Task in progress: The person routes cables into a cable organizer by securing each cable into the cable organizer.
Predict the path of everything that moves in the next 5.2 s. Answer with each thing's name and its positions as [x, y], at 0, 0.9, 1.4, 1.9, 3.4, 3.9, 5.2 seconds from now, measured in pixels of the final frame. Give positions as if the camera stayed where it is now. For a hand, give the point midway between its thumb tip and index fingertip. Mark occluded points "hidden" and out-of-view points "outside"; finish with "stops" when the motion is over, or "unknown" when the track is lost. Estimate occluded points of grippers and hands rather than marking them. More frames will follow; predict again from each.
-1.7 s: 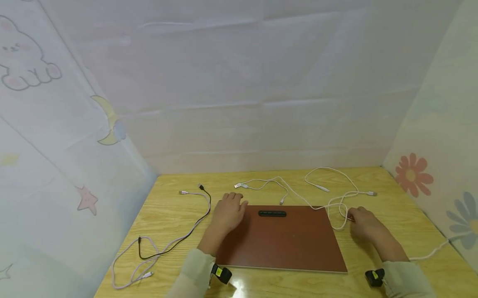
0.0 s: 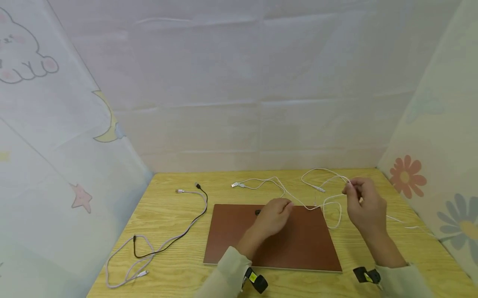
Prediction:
long white USB cable: [391, 219] [376, 220] [363, 230] [352, 239] [346, 261] [346, 263] [351, 278]
left hand: [299, 210] [307, 208] [279, 189] [268, 183] [271, 189] [270, 190] [279, 200]
right hand: [355, 186] [334, 197] [318, 223] [302, 240] [271, 259] [270, 262] [285, 262]

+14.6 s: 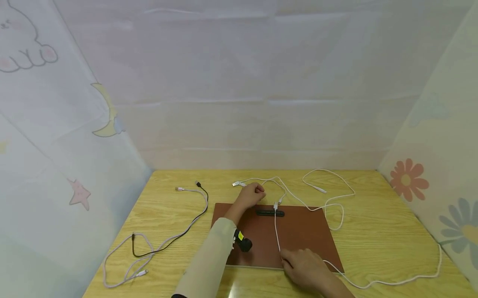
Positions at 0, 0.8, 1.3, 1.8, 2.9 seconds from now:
short white USB cable: [267, 180] [268, 180] [268, 180] [268, 180] [267, 196]
left hand: [270, 194] [253, 188] [254, 189] [252, 190] [262, 170]

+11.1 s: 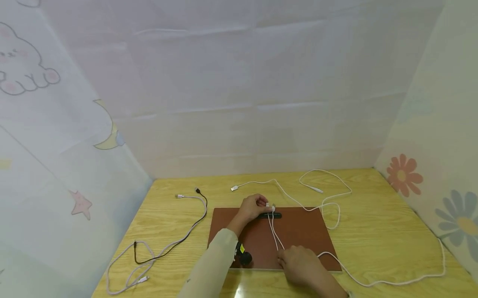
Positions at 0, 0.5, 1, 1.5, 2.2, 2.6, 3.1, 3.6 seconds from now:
left hand: [275, 207] [275, 207] [266, 201] [241, 188] [243, 188] [244, 192] [243, 185] [246, 159]

